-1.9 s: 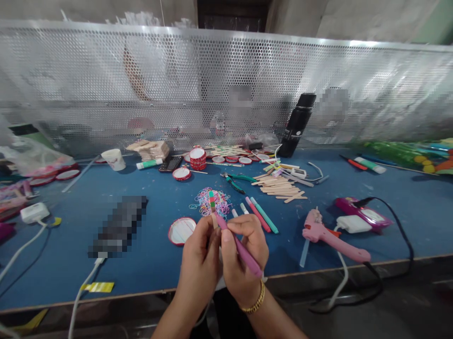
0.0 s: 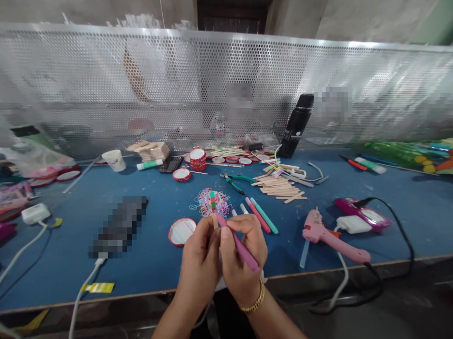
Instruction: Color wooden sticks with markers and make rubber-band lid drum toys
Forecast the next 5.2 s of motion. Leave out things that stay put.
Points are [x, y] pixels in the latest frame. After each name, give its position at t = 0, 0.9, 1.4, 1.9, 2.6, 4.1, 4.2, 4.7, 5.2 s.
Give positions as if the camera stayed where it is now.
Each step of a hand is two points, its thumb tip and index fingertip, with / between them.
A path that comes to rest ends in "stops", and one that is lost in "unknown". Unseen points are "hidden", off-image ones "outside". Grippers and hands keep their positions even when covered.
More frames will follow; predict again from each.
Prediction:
pink marker: [237, 242] [239, 245] [237, 244] [241, 238] [242, 225] [257, 232] [254, 235] [249, 238] [249, 237]
left hand: [223, 227]/[226, 234] [222, 227]/[226, 232] [222, 228]/[225, 233] [221, 226]/[226, 228] [224, 226]/[225, 236] [231, 230]/[232, 237] [231, 230]/[232, 237] [230, 229]/[232, 241] unknown
right hand: [229, 230]/[228, 229] [229, 231]/[227, 233] [229, 231]/[228, 233] [233, 227]/[232, 224] [223, 220]/[230, 209] [251, 224]/[237, 215] [247, 226]/[234, 218] [242, 227]/[237, 233] [242, 226]/[237, 230]

